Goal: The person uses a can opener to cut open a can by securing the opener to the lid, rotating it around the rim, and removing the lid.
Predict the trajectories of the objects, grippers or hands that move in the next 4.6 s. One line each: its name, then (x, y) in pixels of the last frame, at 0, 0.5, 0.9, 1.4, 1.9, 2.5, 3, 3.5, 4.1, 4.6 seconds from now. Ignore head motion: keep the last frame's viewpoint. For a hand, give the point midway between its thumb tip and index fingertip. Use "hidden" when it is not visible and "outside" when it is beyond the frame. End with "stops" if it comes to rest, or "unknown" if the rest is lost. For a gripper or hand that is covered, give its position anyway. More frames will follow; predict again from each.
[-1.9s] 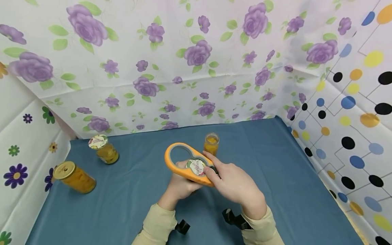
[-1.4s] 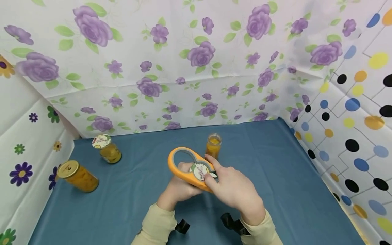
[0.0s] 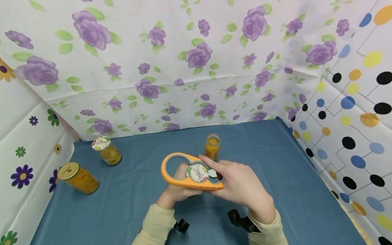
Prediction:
orange jar opener: (191, 171) (192, 172) (193, 172) (193, 173) (193, 174) (193, 174) (199, 167) (208, 157) (218, 149) (220, 149)
glass jar of brown preserves: hidden hidden hidden hidden (194, 194) (194, 194) (196, 189) (194, 179) (187, 159) (185, 147)
fruit-patterned jar lid: (198, 173) (199, 173) (199, 173) (199, 174) (199, 176) (200, 174) (206, 169) (214, 160) (224, 151) (226, 152)
left hand: (205, 179) (206, 180) (207, 180) (207, 180) (207, 179) (208, 180) (207, 184) (203, 176) (195, 153) (192, 141)
right hand: (200, 173) (201, 173) (203, 173) (203, 173) (204, 174) (204, 173) (209, 167) (217, 161) (225, 154) (227, 153)

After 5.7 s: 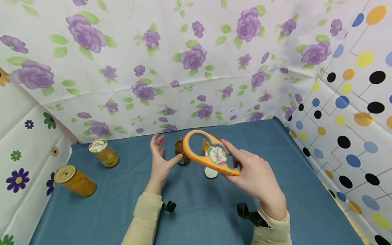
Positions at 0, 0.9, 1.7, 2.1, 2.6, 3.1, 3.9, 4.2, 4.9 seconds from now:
orange jar opener: (211, 152) (201, 160) (197, 166) (194, 165) (194, 168) (196, 166) (210, 149) stops
fruit-patterned jar lid: (217, 155) (207, 163) (204, 168) (202, 169) (202, 171) (202, 169) (187, 162) (185, 162) (186, 167)
left hand: (168, 142) (191, 153) (198, 158) (197, 159) (197, 162) (197, 160) (190, 159) (186, 158) (188, 165)
right hand: (218, 157) (210, 163) (206, 167) (204, 168) (204, 169) (206, 167) (219, 155) stops

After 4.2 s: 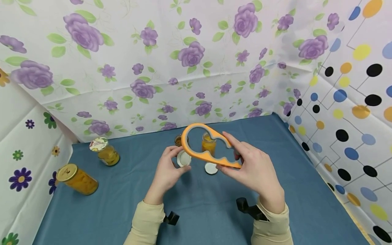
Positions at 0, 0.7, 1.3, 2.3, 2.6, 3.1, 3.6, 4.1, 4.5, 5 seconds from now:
orange jar opener: (209, 146) (209, 146) (209, 146) (208, 148) (208, 149) (207, 149) (189, 154) (181, 172) (192, 178) (200, 181)
fruit-patterned jar lid: (184, 159) (186, 163) (190, 168) (187, 170) stops
left hand: (186, 155) (188, 162) (191, 168) (187, 170) (188, 170) (189, 174) (179, 169) (130, 156) (108, 159) (105, 149)
right hand: (218, 151) (219, 152) (219, 152) (217, 153) (216, 153) (216, 153) (201, 154) (192, 164) (201, 164) (209, 167)

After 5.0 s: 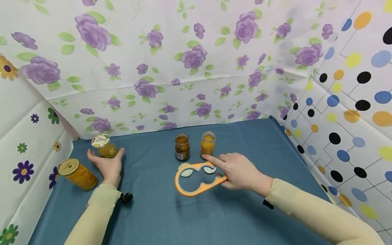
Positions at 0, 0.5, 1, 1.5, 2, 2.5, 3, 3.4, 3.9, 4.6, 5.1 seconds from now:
orange jar opener: (200, 178) (202, 172) (205, 167) (202, 158) (188, 155) (186, 154) (186, 153) (189, 154) (189, 157) (188, 157) (190, 160)
glass jar of yellow-green fruit: (107, 150) (105, 147) (105, 146) (115, 144) (157, 159) (191, 166) (191, 166) (193, 169) (193, 170) stops
fruit-patterned jar lid: (100, 140) (101, 141) (100, 140) (110, 137) (156, 150) (193, 155) (193, 155) (196, 157) (197, 158) stops
left hand: (106, 146) (109, 141) (110, 142) (118, 138) (163, 151) (195, 159) (197, 159) (199, 163) (199, 164) (200, 162) (202, 165)
right hand: (208, 165) (214, 162) (216, 160) (214, 152) (200, 149) (200, 149) (200, 153) (197, 157) (196, 158) (198, 157) (201, 160)

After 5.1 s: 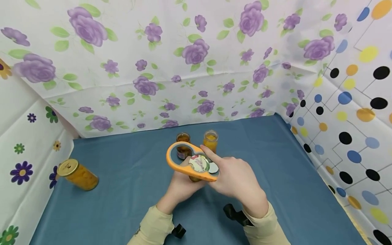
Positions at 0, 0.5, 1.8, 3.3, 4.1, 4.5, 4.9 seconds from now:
orange jar opener: (191, 161) (194, 164) (201, 169) (230, 150) stops
glass jar of yellow-green fruit: (195, 176) (200, 178) (205, 182) (220, 174) (221, 174) (221, 175) (219, 184)
fruit-patterned jar lid: (199, 163) (202, 166) (208, 170) (236, 153) stops
left hand: (204, 166) (207, 168) (212, 176) (223, 174) (223, 173) (222, 172) (213, 162)
right hand: (202, 161) (205, 163) (216, 170) (241, 160) stops

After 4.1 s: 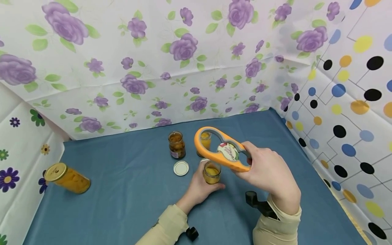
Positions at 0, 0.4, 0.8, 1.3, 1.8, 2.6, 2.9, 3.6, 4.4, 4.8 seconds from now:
orange jar opener: (222, 148) (221, 149) (220, 151) (215, 152) (207, 158) (202, 163) (202, 163) (201, 165) stops
glass jar of yellow-green fruit: (212, 174) (211, 175) (207, 189) stops
fruit-patterned jar lid: (228, 152) (227, 153) (226, 153) (222, 156) (213, 161) (208, 166) (209, 166) (208, 168) stops
left hand: (216, 171) (215, 170) (206, 161) (174, 144) (195, 151) (204, 155) (203, 156) (202, 155) stops
right hand: (232, 159) (232, 159) (231, 161) (227, 163) (221, 166) (215, 167) (216, 168) (213, 168) (208, 168) (208, 168)

